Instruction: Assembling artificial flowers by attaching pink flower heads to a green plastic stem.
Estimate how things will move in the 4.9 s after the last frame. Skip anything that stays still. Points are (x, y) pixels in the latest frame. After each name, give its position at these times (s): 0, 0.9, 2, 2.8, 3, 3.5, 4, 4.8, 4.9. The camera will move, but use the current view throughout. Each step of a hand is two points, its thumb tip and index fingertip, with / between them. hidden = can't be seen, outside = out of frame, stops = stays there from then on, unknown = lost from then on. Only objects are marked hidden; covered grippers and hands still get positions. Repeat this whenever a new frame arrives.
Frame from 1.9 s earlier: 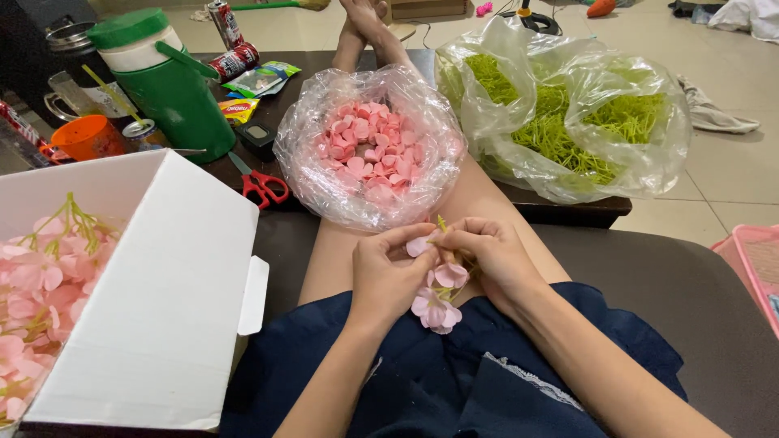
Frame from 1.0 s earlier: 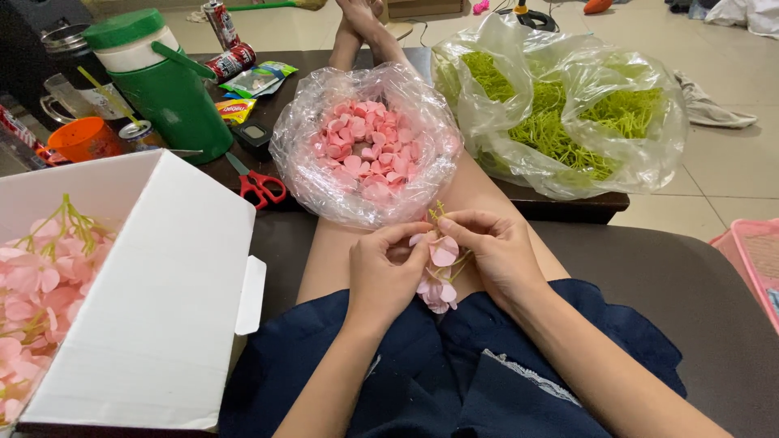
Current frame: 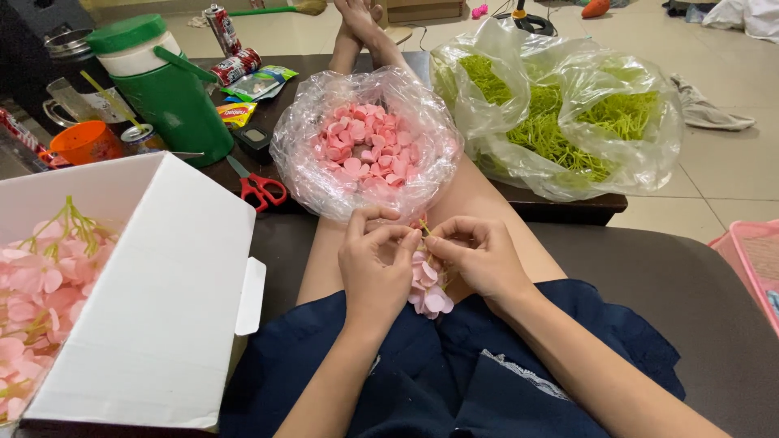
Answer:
left hand: (416, 234)/(412, 233) (422, 252)/(421, 245) (401, 212)/(400, 198) (421, 241)/(427, 240) stops
right hand: (432, 241)/(428, 244) (436, 228)/(430, 229) (449, 221)/(443, 224) (449, 228)/(442, 231) stops

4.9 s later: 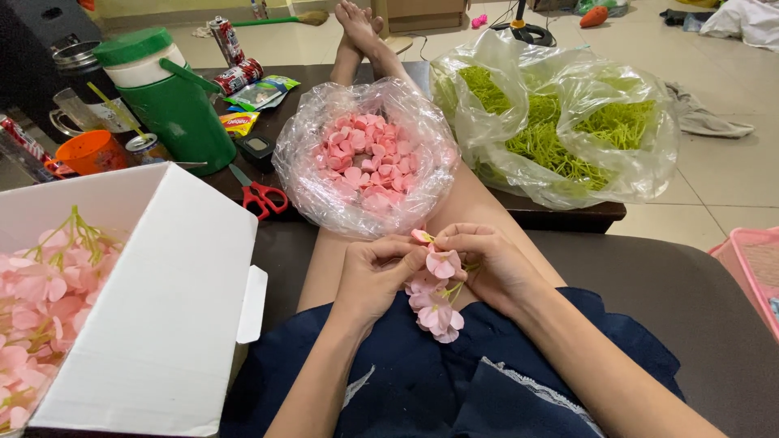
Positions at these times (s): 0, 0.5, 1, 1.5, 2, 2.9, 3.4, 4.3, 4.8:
green stem with pink flowers: (436, 286) (435, 285) (435, 285) (434, 285) (435, 285) (430, 299) (432, 289) (408, 239) (430, 275)
left hand: (421, 253)/(429, 250) (420, 250)/(429, 248) (420, 250)/(429, 246) (420, 249)/(429, 246) (420, 250)/(428, 246) (415, 254)/(409, 251) (411, 255)/(408, 258) (367, 246)/(379, 241) (391, 233)/(389, 224)
right hand: (447, 241)/(438, 244) (446, 240)/(437, 243) (446, 240)/(437, 243) (447, 241)/(438, 243) (446, 240)/(437, 243) (428, 267)/(422, 268) (434, 255)/(430, 258) (432, 189)/(421, 186) (443, 229)/(434, 230)

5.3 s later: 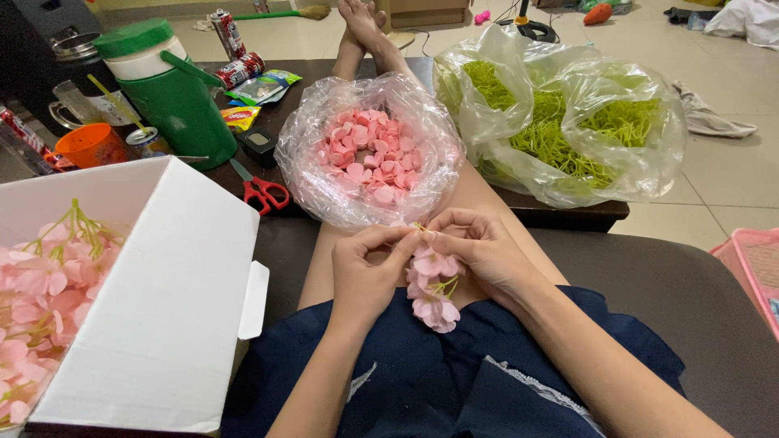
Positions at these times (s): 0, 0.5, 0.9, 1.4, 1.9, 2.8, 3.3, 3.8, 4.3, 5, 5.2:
left hand: (415, 237)/(415, 231) (411, 237)/(408, 234) (431, 248)/(418, 244) (432, 252)/(427, 245) (414, 238)/(413, 238) (404, 239)/(407, 220) (412, 245)/(413, 222) (414, 247)/(417, 224) (416, 250)/(423, 230) (416, 242)/(414, 225) (416, 241)/(413, 224)
right hand: (433, 238)/(430, 238) (427, 242)/(423, 246) (433, 235)/(427, 235) (439, 225)/(434, 222) (430, 233)/(429, 234) (435, 230)/(433, 235) (427, 239)/(431, 246) (425, 241)/(429, 248) (423, 241)/(425, 247) (440, 230)/(434, 230) (441, 228)/(435, 227)

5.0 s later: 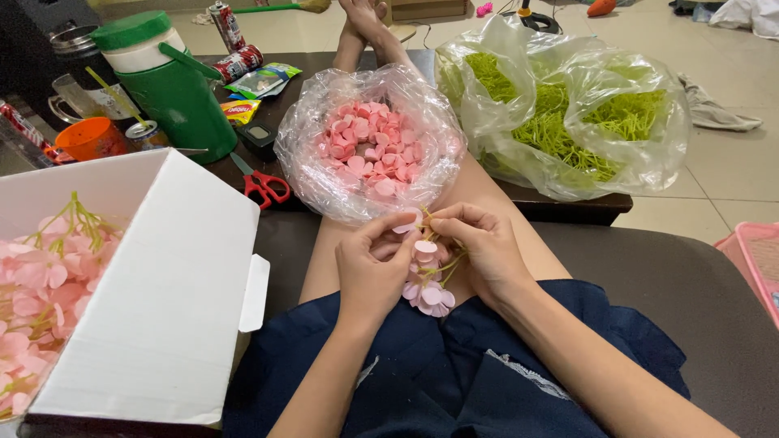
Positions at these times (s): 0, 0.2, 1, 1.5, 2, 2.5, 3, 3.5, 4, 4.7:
pink flower head: hidden hidden hidden hidden hidden hidden (399, 210) (412, 228) (413, 216) (417, 217)
left hand: (416, 234)/(415, 217) (417, 233)/(413, 216) (419, 241)/(423, 224) (393, 230)/(392, 216) (384, 193)/(397, 180) (377, 189)/(382, 184) (385, 197)/(383, 195) (398, 219)/(407, 213) (408, 223)/(414, 219) (422, 229)/(422, 221)
right hand: (440, 222)/(434, 222) (441, 221)/(435, 220) (435, 222)/(430, 216) (441, 215)/(433, 210) (441, 218)/(433, 215) (438, 220)/(432, 219) (434, 221)/(433, 198) (428, 230)/(423, 230) (433, 221)/(428, 222) (433, 222)/(431, 223)

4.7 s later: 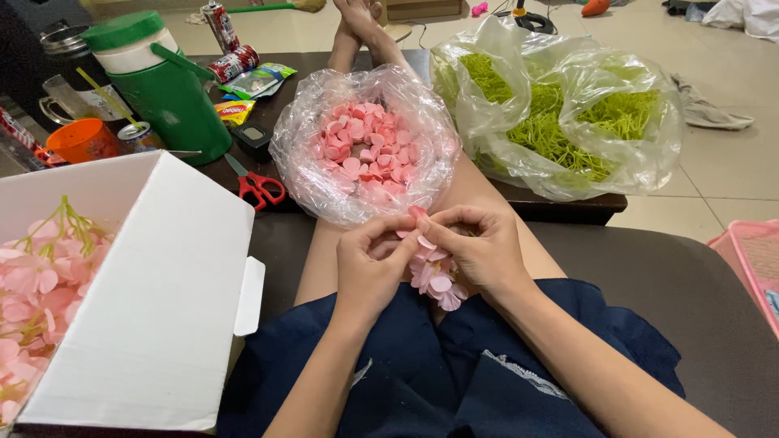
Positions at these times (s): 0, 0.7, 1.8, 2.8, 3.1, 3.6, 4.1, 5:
pink flower head: hidden hidden hidden (397, 202) (406, 209) (413, 227) stops
left hand: (417, 232)/(418, 223) (412, 232)/(415, 238) (367, 174)/(357, 151) (396, 205)/(393, 205) (405, 219)/(400, 216) (401, 224)/(403, 214) (417, 235)/(414, 214) (419, 235)/(419, 212)
right hand: (428, 225)/(427, 226) (418, 241)/(423, 244) (436, 219)/(429, 225) (443, 219)/(436, 190) (430, 228)/(427, 206) (431, 231)/(434, 212) stops

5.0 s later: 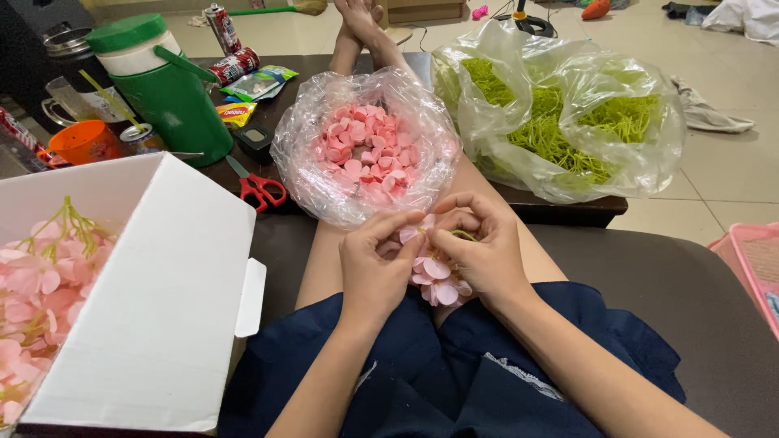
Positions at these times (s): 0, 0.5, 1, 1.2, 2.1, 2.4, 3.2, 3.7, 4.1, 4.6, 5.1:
left hand: (421, 236)/(422, 212) (416, 237)/(425, 217) (406, 224)/(401, 208) (405, 220)/(399, 215) (415, 226)/(417, 219) (412, 224)/(412, 218) (414, 223)/(418, 222) (404, 218)/(412, 220) (410, 217)/(413, 220) (410, 216)/(415, 214) (418, 221)/(422, 216)
right hand: (435, 231)/(438, 212) (428, 234)/(431, 209) (419, 230)/(429, 213) (417, 233)/(424, 224) (424, 228)/(435, 205) (427, 228)/(435, 206) (430, 227)/(439, 208) (431, 227)/(439, 208) (430, 229)/(437, 210) stops

